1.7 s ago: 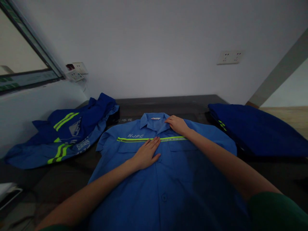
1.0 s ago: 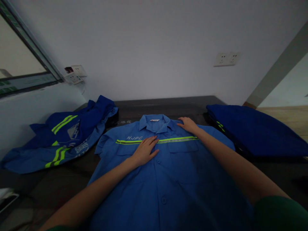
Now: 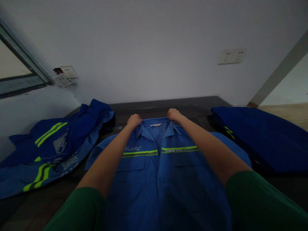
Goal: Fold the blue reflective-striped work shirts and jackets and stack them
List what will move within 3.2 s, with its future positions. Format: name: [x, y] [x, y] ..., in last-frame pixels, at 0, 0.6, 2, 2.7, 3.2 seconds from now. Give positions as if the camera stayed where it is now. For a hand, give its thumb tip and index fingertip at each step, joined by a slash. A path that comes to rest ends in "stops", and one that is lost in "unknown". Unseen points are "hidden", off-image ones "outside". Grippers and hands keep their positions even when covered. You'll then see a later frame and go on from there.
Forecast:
light blue short-sleeved work shirt with reflective stripe: [162, 182] [162, 185] [163, 187] stops
left hand: [141, 121]/[141, 120] [145, 121]/[147, 119] [154, 135]/[154, 130] [156, 145]/[155, 136] [94, 162]/[98, 150]
right hand: [169, 121]/[168, 118] [167, 120]/[164, 117] [160, 134]/[158, 127] [156, 140]/[155, 132] [142, 139]/[139, 130]

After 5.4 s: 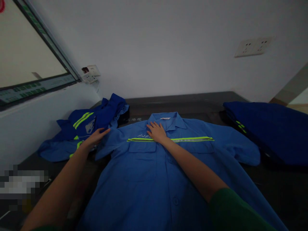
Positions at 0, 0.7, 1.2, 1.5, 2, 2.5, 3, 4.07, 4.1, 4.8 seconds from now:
light blue short-sleeved work shirt with reflective stripe: [171, 171] [170, 169] [169, 168] [170, 167] [168, 165] stops
left hand: [111, 131]/[106, 129] [106, 129]/[105, 124] [146, 120]/[147, 119] [147, 119]/[147, 120] [145, 117]/[146, 117] [145, 115]/[146, 116] [146, 111]/[147, 106] [185, 116]/[189, 115] [185, 116]/[190, 114] [198, 125]/[197, 120]
right hand: [147, 132]/[146, 125] [147, 130]/[146, 124] [187, 114]/[186, 113] [184, 120]/[183, 118] [184, 114]/[183, 115] [181, 113]/[180, 114] [205, 116]/[205, 116] [233, 121]/[233, 116] [232, 123]/[232, 118] [240, 154]/[238, 151]

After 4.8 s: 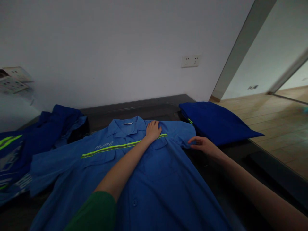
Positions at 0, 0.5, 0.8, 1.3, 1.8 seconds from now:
light blue short-sleeved work shirt with reflective stripe: [135, 175] [135, 173] [134, 178] [137, 193] [135, 201]
left hand: [160, 127]/[160, 123] [157, 127]/[158, 121] [146, 131]/[153, 126] [124, 150]/[127, 145] [127, 138]/[127, 138]
right hand: [189, 147]/[189, 144] [196, 147]/[192, 143] [203, 152]/[197, 147] outside outside

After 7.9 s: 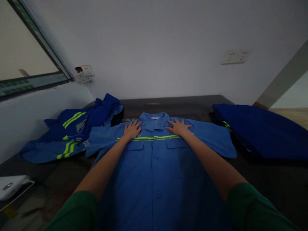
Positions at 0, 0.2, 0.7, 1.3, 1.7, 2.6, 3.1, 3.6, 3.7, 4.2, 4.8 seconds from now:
light blue short-sleeved work shirt with reflective stripe: [158, 167] [158, 167] [157, 168] [158, 158] [159, 153] [160, 170] [160, 170] [160, 170] [159, 170] [160, 175] [161, 177]
right hand: [166, 127]/[168, 121] [166, 125]/[169, 120] [166, 115]/[169, 115] [168, 111]/[170, 111] [167, 109]/[169, 109] [157, 135]/[157, 128] [165, 139]/[162, 132] outside outside outside outside

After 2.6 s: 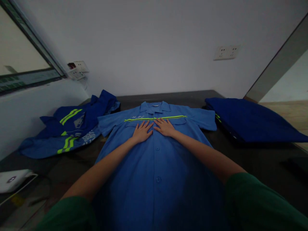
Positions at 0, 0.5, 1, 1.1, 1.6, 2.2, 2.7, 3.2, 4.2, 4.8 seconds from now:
light blue short-sleeved work shirt with reflective stripe: [157, 157] [157, 157] [157, 157] [156, 157] [156, 160] [157, 162] [159, 164] [159, 175] [158, 165] [157, 166]
left hand: [152, 131]/[153, 123] [151, 130]/[153, 124] outside outside outside outside outside outside [68, 230]/[67, 226] outside/[66, 216]
right hand: [154, 128]/[153, 121] [161, 130]/[158, 123] outside/[249, 225] outside/[248, 228] outside outside/[260, 220] outside/[255, 216] outside/[263, 225] outside outside

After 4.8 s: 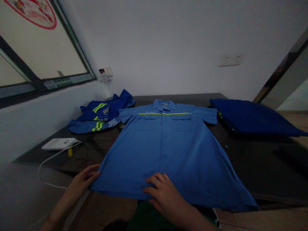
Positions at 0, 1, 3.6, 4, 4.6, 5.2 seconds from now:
light blue short-sleeved work shirt with reflective stripe: [165, 145] [165, 143] [169, 149] [170, 148] [169, 140] [169, 142]
right hand: [149, 201]/[142, 193] [93, 177]/[96, 162] unknown

